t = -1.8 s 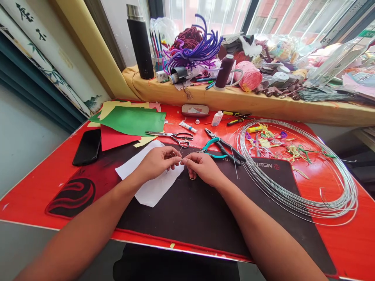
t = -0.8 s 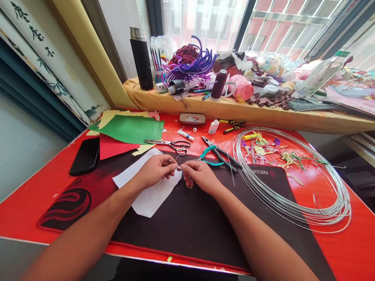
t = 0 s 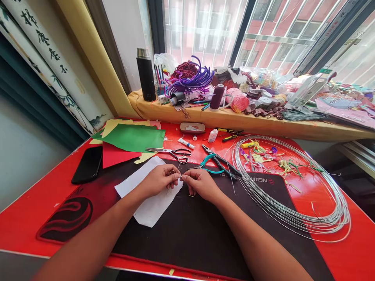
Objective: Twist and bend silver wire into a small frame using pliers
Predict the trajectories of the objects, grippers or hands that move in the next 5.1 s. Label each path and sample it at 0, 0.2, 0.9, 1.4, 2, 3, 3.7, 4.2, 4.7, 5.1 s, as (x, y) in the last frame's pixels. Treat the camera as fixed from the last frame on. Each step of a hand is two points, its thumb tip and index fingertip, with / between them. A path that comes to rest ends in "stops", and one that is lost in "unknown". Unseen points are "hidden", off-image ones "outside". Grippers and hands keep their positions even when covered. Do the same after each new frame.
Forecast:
right hand: (182, 177)/(181, 182) (181, 177)/(181, 183) (181, 176)/(183, 184) (181, 178)/(179, 182) (181, 181)/(180, 185) (181, 179)/(182, 183) (180, 178)/(180, 182) (213, 157)/(212, 162) (222, 153)/(225, 153) (227, 152)/(224, 150)

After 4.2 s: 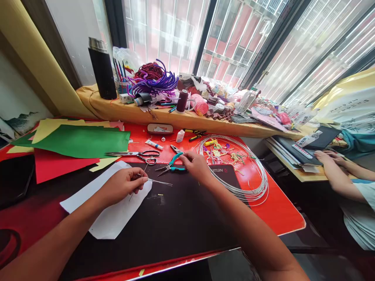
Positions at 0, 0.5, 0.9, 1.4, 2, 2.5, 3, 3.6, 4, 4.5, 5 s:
small silver wire cross frame: (149, 180) (149, 178) (148, 175) (138, 165) (132, 166) (131, 166) (132, 166) (131, 166) (131, 167) (141, 170) (142, 172)
long thin silver wire: (197, 176) (196, 170) (197, 174) (174, 194) (159, 197) (159, 204) (162, 204) (160, 207) (160, 208) (134, 224) (135, 226)
left hand: (152, 179)/(146, 182) (151, 178)/(146, 181) (150, 174)/(146, 178) (142, 163)/(140, 168) (137, 161)/(137, 165) (139, 162)/(137, 165) (139, 161)/(138, 164) (138, 161)/(138, 164) (138, 161)/(138, 164) (145, 170)/(142, 176) (147, 172)/(143, 178)
right hand: (180, 156)/(179, 160) (189, 151)/(191, 151) (192, 150)/(190, 148) (159, 172)/(159, 165) (146, 176)/(145, 175) (145, 183)/(144, 182) (147, 185)/(146, 183) (143, 189)/(142, 189) (143, 190)/(141, 190) (146, 174)/(147, 171) (145, 174)/(146, 172)

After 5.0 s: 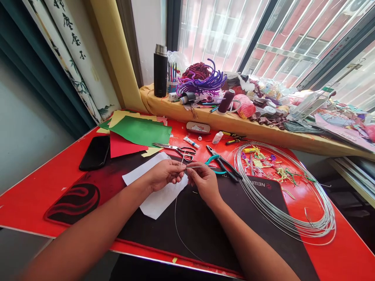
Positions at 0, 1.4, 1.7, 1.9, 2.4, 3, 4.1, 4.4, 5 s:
long thin silver wire: (176, 215) (193, 207) (182, 213) (182, 213) (185, 210) (210, 205) (207, 208) stops
left hand: (189, 167)/(183, 172) (192, 168)/(187, 175) (192, 168)/(187, 175) (191, 167)/(186, 175) (194, 167)/(189, 170) (191, 162)/(186, 167) (194, 170)/(189, 175) (194, 173)/(189, 176) (193, 176)/(192, 175)
right hand: (187, 169)/(187, 167) (190, 170)/(189, 170) (189, 171)/(189, 170) (189, 171)/(189, 169) (186, 172)/(188, 174) (198, 166)/(199, 170) (196, 167)/(197, 172) (193, 171)/(194, 176) (195, 169)/(196, 173)

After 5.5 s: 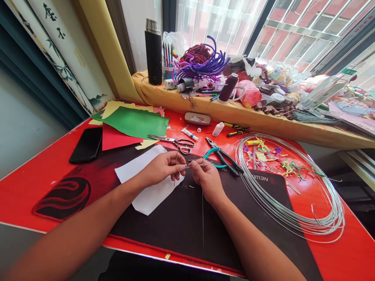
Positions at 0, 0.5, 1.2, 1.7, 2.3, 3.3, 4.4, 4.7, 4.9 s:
left hand: (188, 166)/(185, 165) (186, 167)/(184, 167) (187, 167)/(184, 170) (186, 164)/(183, 166) (188, 165)/(184, 167) (189, 166)/(186, 169) (187, 162)/(188, 155) (185, 159)/(184, 159) (184, 157)/(181, 159)

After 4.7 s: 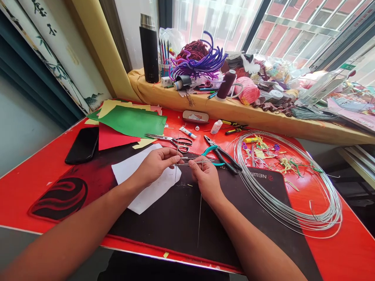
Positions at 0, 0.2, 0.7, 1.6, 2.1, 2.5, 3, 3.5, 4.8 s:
left hand: (183, 157)/(182, 157) (181, 155)/(179, 158) (182, 158)/(176, 162) (185, 160)/(180, 164) (186, 158)/(180, 162) (185, 156)/(178, 161) (183, 154)/(177, 158) (189, 164)/(180, 166) (187, 164)/(181, 165)
right hand: (189, 160)/(194, 166) (188, 161)/(193, 166) (189, 160)/(194, 166) (189, 160)/(193, 167) (189, 160)/(193, 166) (187, 161)/(190, 166) (185, 162)/(188, 165) (188, 162)/(190, 165) (185, 163)/(185, 169)

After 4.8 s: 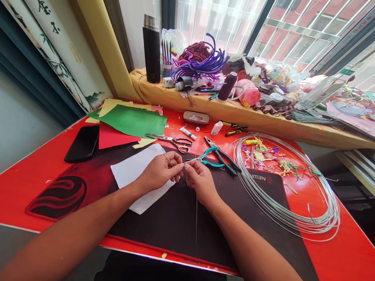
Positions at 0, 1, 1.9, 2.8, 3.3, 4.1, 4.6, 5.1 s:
right hand: (185, 163)/(185, 169) (185, 164)/(187, 170) (189, 163)/(193, 168) (191, 162)/(195, 167) (192, 161)/(196, 165) (189, 161)/(191, 165) (187, 162)/(188, 164) (186, 163)/(187, 165)

